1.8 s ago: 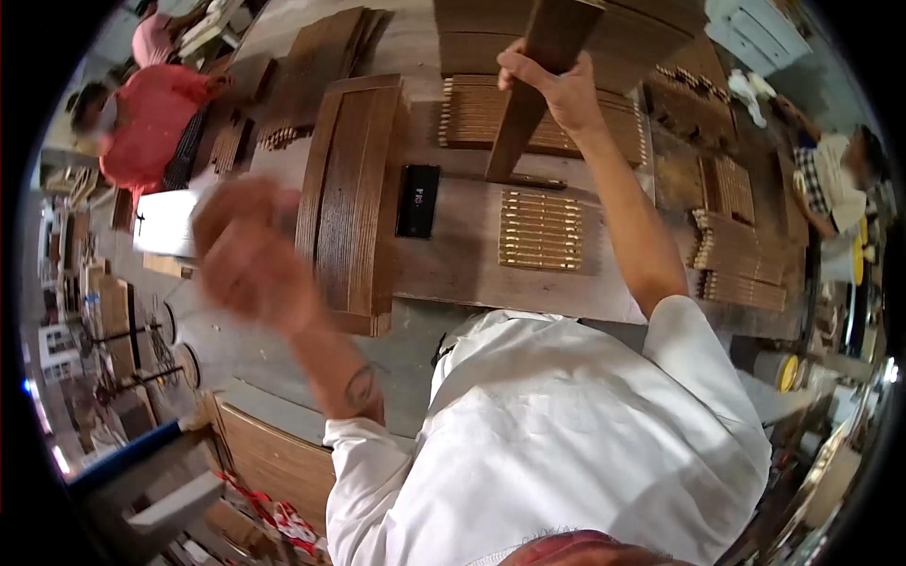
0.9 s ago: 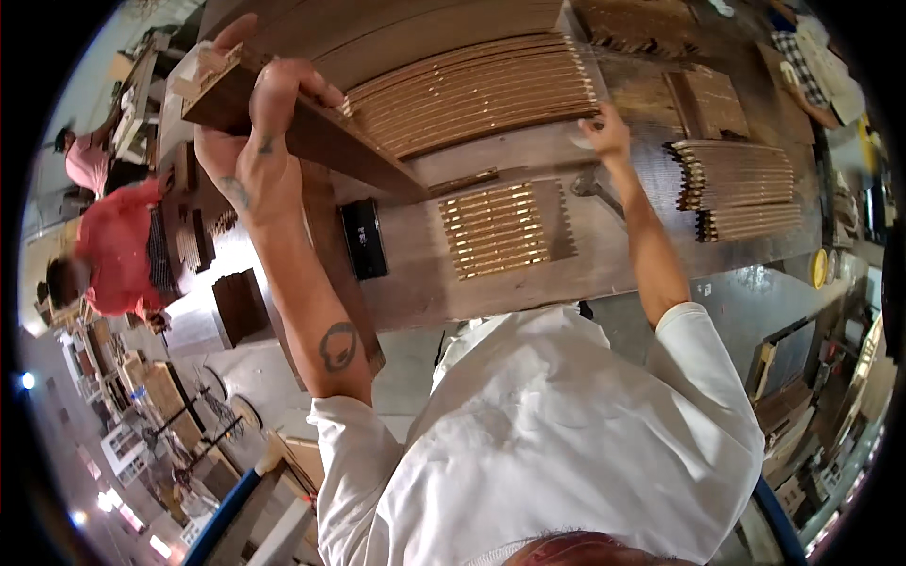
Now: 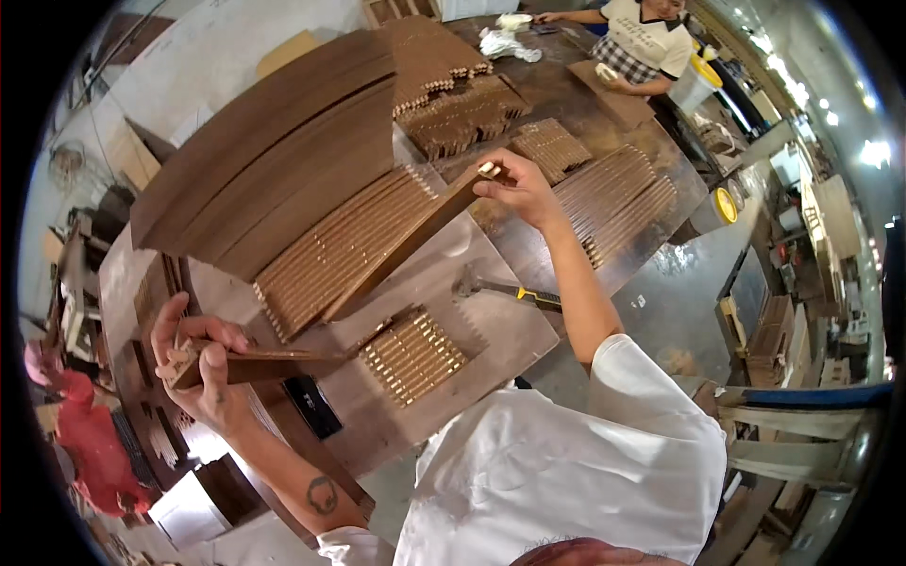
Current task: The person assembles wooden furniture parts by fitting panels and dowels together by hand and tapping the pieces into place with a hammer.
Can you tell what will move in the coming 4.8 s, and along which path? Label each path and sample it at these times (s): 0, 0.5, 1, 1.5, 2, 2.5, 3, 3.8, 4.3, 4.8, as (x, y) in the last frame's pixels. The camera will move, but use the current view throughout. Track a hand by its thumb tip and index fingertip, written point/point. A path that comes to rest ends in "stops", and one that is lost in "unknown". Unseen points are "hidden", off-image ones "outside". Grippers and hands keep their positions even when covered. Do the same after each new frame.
long brown wooden rail with dowels: (262, 366) (268, 372) (265, 368) (255, 367) (275, 371) (266, 378) (270, 383) (264, 404) (272, 385) (274, 381)
long brown wooden rail with dowels: (418, 236) (389, 286) (394, 292) (407, 303) stops
thin dark brown wooden panel: (255, 113) (255, 113) (255, 113) (255, 113) (255, 113) (252, 104) (333, 108) (335, 254) (289, 294) (294, 317)
left hand: (215, 350)/(175, 295) (221, 348)/(186, 301) (221, 356)/(184, 307) (220, 355)/(185, 311) (219, 357)/(185, 315) (226, 351)/(190, 311) (224, 344)/(192, 308) (227, 375)/(213, 340) (215, 389)/(216, 346) (220, 384)/(206, 347)
right hand: (474, 189)/(476, 174) (469, 242)/(469, 228) (479, 254)/(467, 246) (419, 224)/(422, 197) (284, 117)/(271, 79) (317, 105)/(297, 92) (430, 213)/(431, 197) (362, 318)/(354, 308) (357, 328)/(350, 316) (356, 339)/(347, 327)

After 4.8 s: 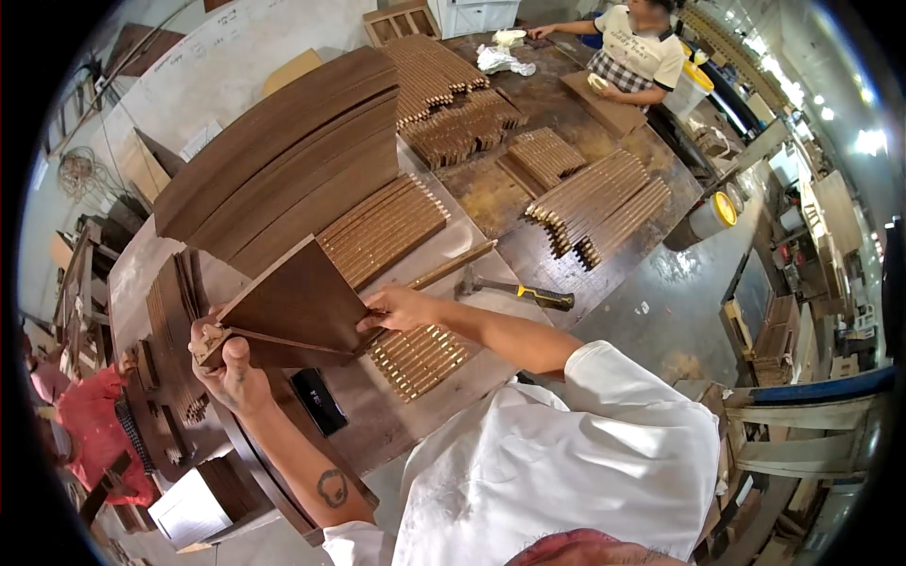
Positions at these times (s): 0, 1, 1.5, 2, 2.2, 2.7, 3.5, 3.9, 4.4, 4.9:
long brown wooden rail with dowels: (283, 354) (284, 355) (272, 353) (266, 351) (256, 344) (264, 354) (271, 349) (276, 350) (277, 347) (277, 360)
thin dark brown wooden panel: (304, 304) (288, 318) (281, 311) (264, 306) (250, 303) (297, 315) (291, 315) (298, 314) stops
left hand: (233, 349)/(221, 322) (249, 331)/(237, 329) (205, 296)/(197, 292) (199, 305)/(204, 309) (202, 304)/(215, 315) (202, 307)/(217, 318) (191, 299)/(208, 319) (193, 302)/(212, 318) (202, 299)/(218, 315) (244, 317)/(214, 307)
right hand: (362, 330)/(355, 320) (263, 276)/(296, 296) (253, 265)/(285, 292) (247, 277)/(272, 295) (254, 282)/(291, 300) (336, 334)/(331, 320) (382, 328)/(369, 324) (381, 330)/(369, 324) (391, 319)/(375, 314) (391, 314)/(382, 300)

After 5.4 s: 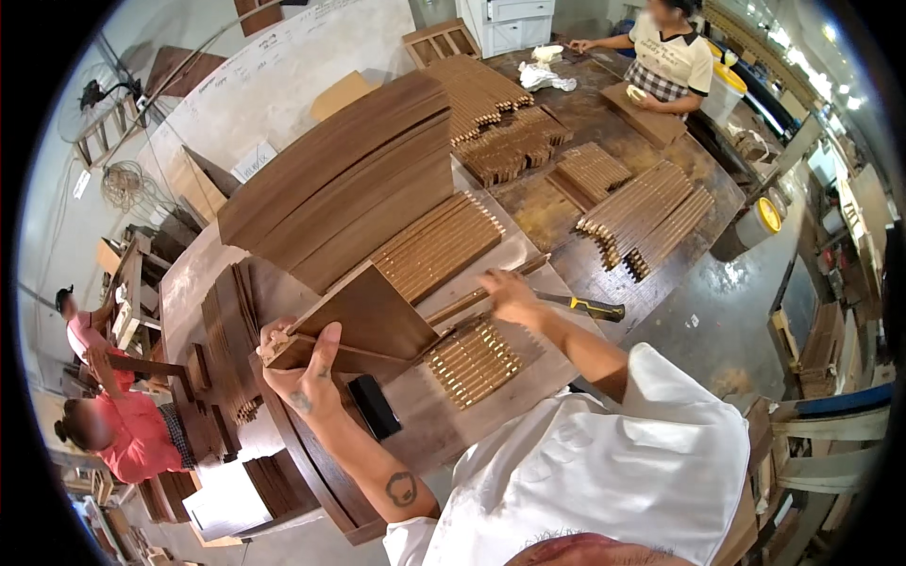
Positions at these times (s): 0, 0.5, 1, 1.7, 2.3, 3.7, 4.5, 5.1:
long brown wooden rail with dowels: (473, 299) (473, 299) (473, 299) (473, 299) (473, 299) (567, 221) (485, 241) (478, 233)
hammer with yellow and black handle: (566, 301) (567, 300) (525, 243) (324, 316) (565, 321) (559, 314) stops
left hand: (332, 326)/(293, 323) (348, 324)/(319, 329) (342, 308)/(312, 300) (341, 303)/(315, 294) (330, 314)/(301, 303) (293, 302)/(275, 293) (281, 273)/(286, 299) (274, 292)/(284, 308)
right hand: (496, 302)/(479, 276) (557, 302)/(551, 287) (523, 215)/(522, 220) (359, 249)/(372, 215) (545, 312)/(543, 302) (555, 155)/(560, 149) (542, 110)/(529, 129) (493, 126)/(485, 149)

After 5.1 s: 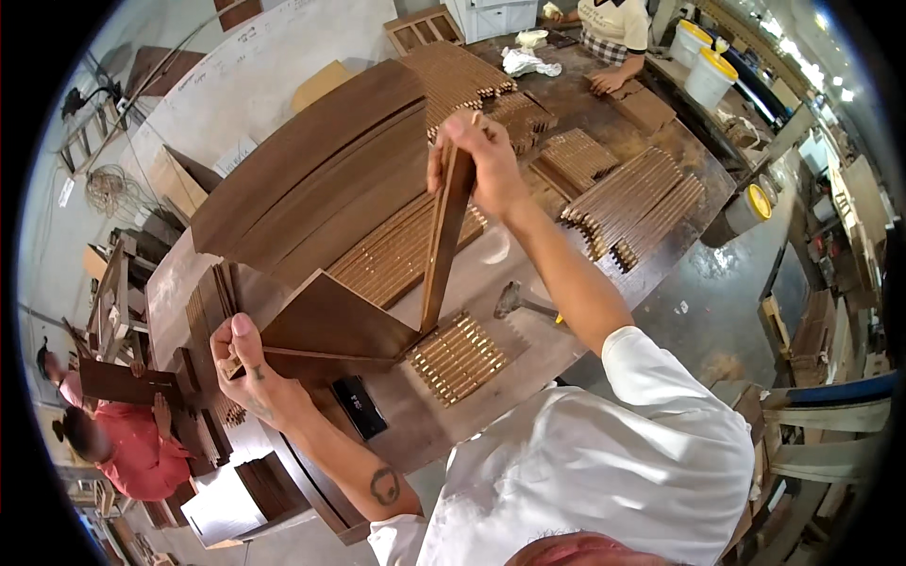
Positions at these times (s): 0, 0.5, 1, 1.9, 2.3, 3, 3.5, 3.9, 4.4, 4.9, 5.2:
long brown wooden rail with dowels: (314, 366) (314, 365) (310, 375) (312, 377) (314, 367) (368, 324) (343, 303) (335, 324) (344, 352) (340, 314) (343, 320)
long brown wooden rail with dowels: (447, 233) (425, 251) (384, 305) (385, 314) (398, 306) (444, 279) (397, 277) (422, 259) (429, 278) (432, 268) (435, 257)
thin dark brown wooden panel: (340, 321) (337, 321) (329, 326) (332, 337) (338, 320) (392, 286) (380, 267) (377, 272) (386, 274) (377, 277) (383, 265)
hammer with yellow and black handle: (544, 310) (544, 310) (544, 310) (544, 310) (544, 310) (544, 310) (544, 310) (544, 310) (544, 310) (561, 303) (570, 206)
left hand: (233, 318)/(248, 329) (245, 314)/(252, 329) (242, 319)/(255, 332) (246, 331)/(255, 340) (256, 306)/(264, 322) (310, 261)/(262, 262) (436, 229)/(343, 218) (457, 228)/(325, 239) (457, 210)/(345, 246) (431, 174)/(324, 205) (440, 188)/(332, 208)
right hand: (454, 121)/(448, 146) (424, 152)/(425, 166) (317, 263)/(347, 269) (307, 282)/(350, 275) (315, 252)/(341, 250) (375, 220)/(391, 224) (415, 286)/(393, 250) (431, 287)/(417, 252) (504, 297)/(495, 266) (520, 278)/(522, 273) (540, 175)/(555, 186)

